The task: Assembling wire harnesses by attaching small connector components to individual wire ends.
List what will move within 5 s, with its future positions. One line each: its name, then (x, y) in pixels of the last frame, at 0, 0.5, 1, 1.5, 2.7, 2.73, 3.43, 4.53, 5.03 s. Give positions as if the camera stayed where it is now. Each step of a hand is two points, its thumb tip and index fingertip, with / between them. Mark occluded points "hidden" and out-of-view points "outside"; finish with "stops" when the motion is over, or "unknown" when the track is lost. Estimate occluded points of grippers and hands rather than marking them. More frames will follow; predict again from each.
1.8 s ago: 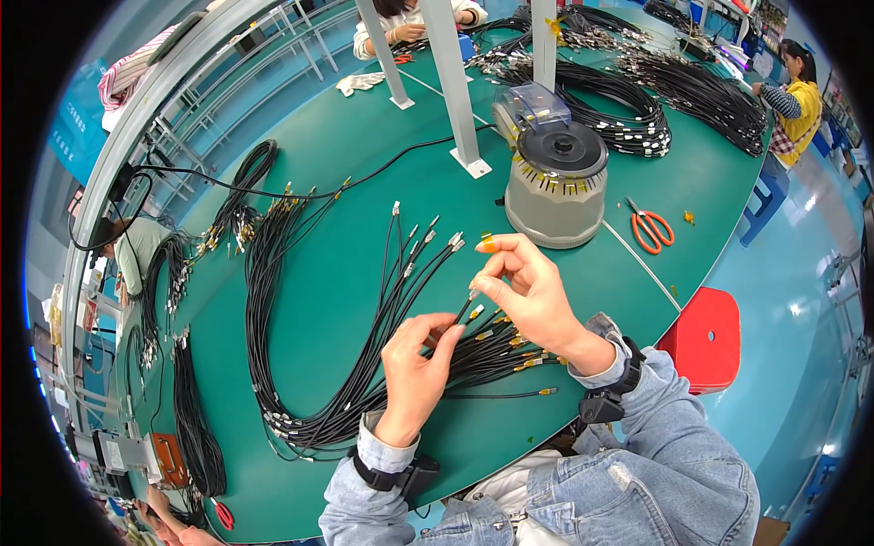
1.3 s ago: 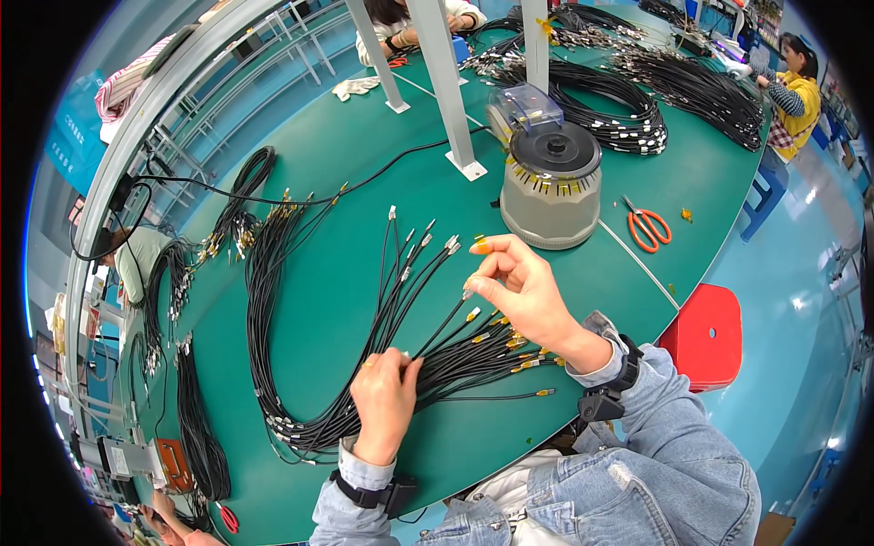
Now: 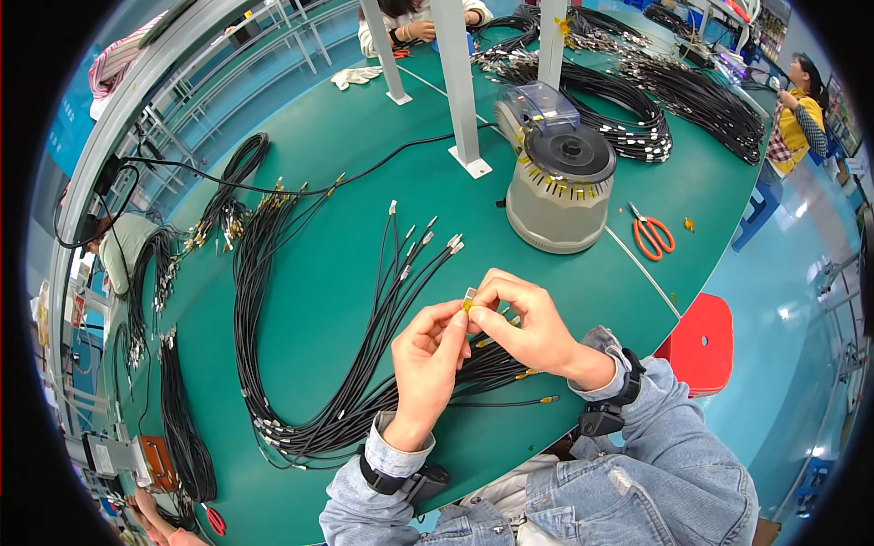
black cable with metal connector: (468, 298) (470, 298) (469, 302) (458, 303) (459, 299) (459, 299) (468, 310) (562, 367) (562, 367)
small piece of yellow tape: (467, 306) (469, 307) (469, 309) (459, 314) (456, 308) (456, 308) (467, 319) (566, 368) (566, 368)
small piece of yellow tape: hidden hidden hidden hidden hidden hidden hidden (611, 185) (596, 169)
right hand: (476, 316)/(479, 320) (478, 316)/(481, 320) (476, 318)/(481, 322) (473, 318)/(471, 319) (474, 315)/(473, 317) (474, 316)/(473, 317) (473, 318)/(472, 317) (618, 184)/(608, 190) (598, 174)/(591, 182)

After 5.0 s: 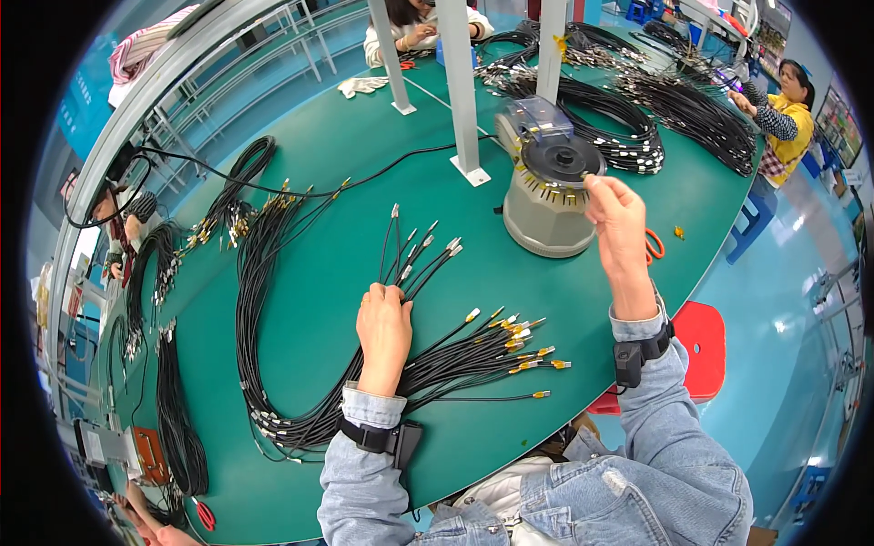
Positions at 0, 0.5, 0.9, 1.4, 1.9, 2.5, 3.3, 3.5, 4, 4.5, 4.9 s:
black cable with metal connector: hidden (451, 246) (465, 243) (475, 268) (492, 275) (493, 273) (497, 272) (480, 284) (467, 279) (474, 282) (477, 284)
small piece of yellow tape: (586, 176) (528, 218) (492, 254) (487, 243) (515, 241) (518, 228) (522, 227) (504, 234) (489, 266) (472, 290) (475, 292)
left hand: (406, 306)/(399, 298) (405, 295)/(402, 292) (457, 254)/(461, 247) (467, 281)/(475, 276) (490, 283)/(484, 284) (431, 345)/(424, 344) (432, 349)/(427, 340) (456, 323)/(452, 308) (463, 294)/(470, 282) (466, 301)/(473, 286) (469, 304)/(476, 289)
right hand: (588, 181)/(581, 189) (536, 223)/(532, 230) (499, 261)/(499, 267) (489, 271)/(491, 252) (508, 262)/(514, 240) (505, 258)/(514, 229) (506, 259)/(515, 228) (497, 266)/(504, 233) (494, 281)/(498, 269) (480, 300)/(486, 300) (485, 302)/(491, 299)

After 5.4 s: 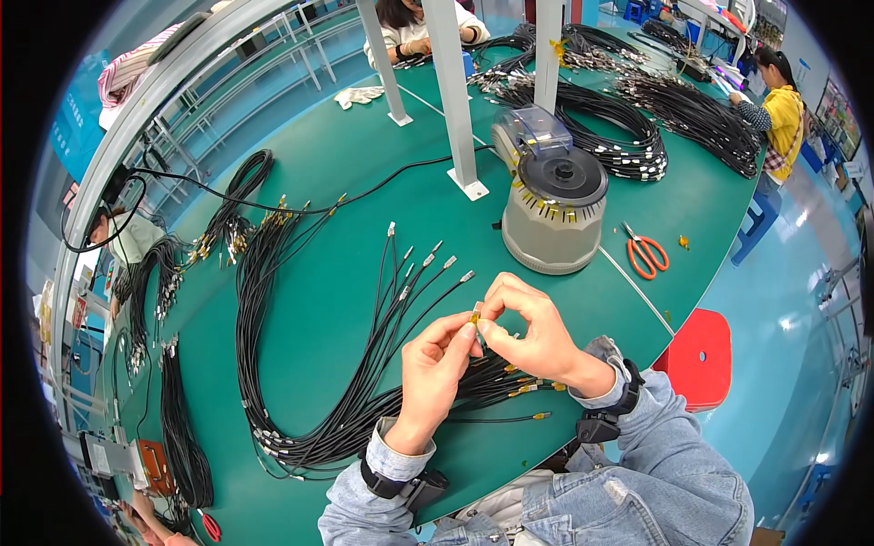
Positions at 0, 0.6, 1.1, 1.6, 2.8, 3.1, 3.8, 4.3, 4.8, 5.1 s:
black cable with metal connector: (478, 308) (473, 314) (471, 315) (471, 315) (477, 314) (479, 312) (475, 317) (464, 317) stops
small piece of yellow tape: (475, 317) (473, 322) (470, 324) (470, 326) (475, 322) (475, 320) (472, 324) (465, 331) (461, 330) (464, 323)
left hand: (470, 330)/(477, 314) (463, 324)/(471, 335) (456, 322)/(469, 338) (456, 321)/(471, 333) (465, 327)/(473, 320) (463, 329)/(474, 321) (464, 328)/(470, 331) (445, 319)/(458, 339) (439, 317)/(456, 334) (459, 334)/(454, 330)

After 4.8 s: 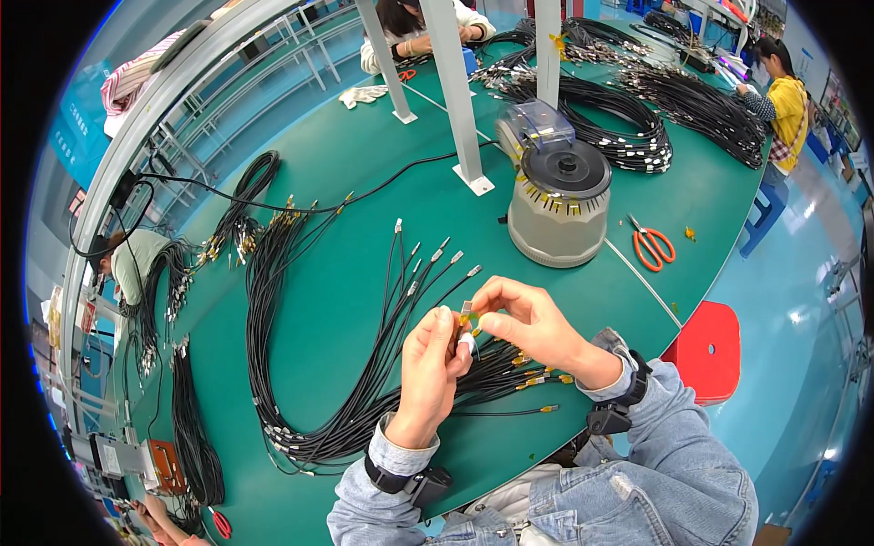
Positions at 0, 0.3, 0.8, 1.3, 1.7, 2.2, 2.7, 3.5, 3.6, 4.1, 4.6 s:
black cable with metal connector: (466, 310) (472, 307) (474, 308) (477, 308) (475, 310) (484, 327) (547, 368) (547, 368) (547, 368) (547, 368) hidden
black cable with metal connector: (474, 272) (474, 272) (474, 272) (474, 272) (474, 272) (474, 272) (474, 272) (497, 299) (488, 292) (472, 294) (477, 296)
small piece of yellow tape: (467, 324) (470, 316) (471, 316) (475, 316) (473, 317) (483, 335) (550, 367) (550, 367) (550, 367) (550, 367) hidden
small piece of yellow tape: hidden hidden hidden hidden hidden hidden hidden (570, 204) (571, 203) (488, 293) (483, 302)
left hand: (445, 311)/(463, 327) (465, 327)/(460, 323) (467, 327)/(465, 327) (467, 329)/(473, 335) (460, 327)/(476, 341) (472, 342)/(483, 366) (448, 319)/(444, 307) (478, 315)/(477, 301) (475, 314)/(477, 301) stops
right hand: (483, 316)/(478, 318) (483, 320)/(481, 322) (482, 324)/(480, 325) (483, 323)/(482, 326) (480, 319)/(477, 316) (488, 331)/(476, 336) (606, 204)/(589, 210) (576, 203)/(570, 210) (576, 203)/(571, 208) (502, 304)/(504, 306) (492, 318)/(498, 315)

